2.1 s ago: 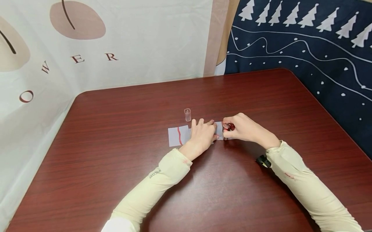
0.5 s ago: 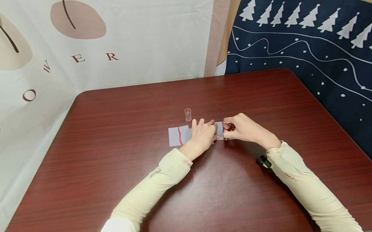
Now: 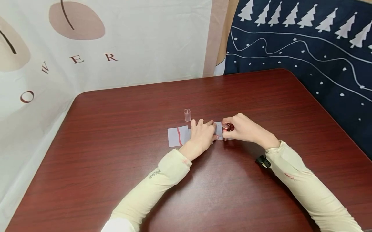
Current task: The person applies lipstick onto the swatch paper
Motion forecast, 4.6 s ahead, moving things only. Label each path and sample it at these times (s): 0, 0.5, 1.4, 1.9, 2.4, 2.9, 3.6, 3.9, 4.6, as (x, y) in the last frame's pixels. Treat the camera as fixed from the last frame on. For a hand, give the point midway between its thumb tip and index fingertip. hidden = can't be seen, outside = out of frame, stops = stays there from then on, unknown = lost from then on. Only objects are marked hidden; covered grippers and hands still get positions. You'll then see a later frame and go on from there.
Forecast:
red lipstick in silver tube: (227, 127) (227, 127) (227, 127) (228, 127) (230, 124) (230, 119) (228, 116) (229, 111) (238, 94)
left hand: (213, 132) (213, 131) (213, 131) (213, 132) (213, 132) (212, 133) (212, 134) (216, 126) (234, 102)
right hand: (221, 132) (222, 132) (222, 132) (223, 130) (227, 121) (227, 117) (228, 115) (229, 110) (240, 94)

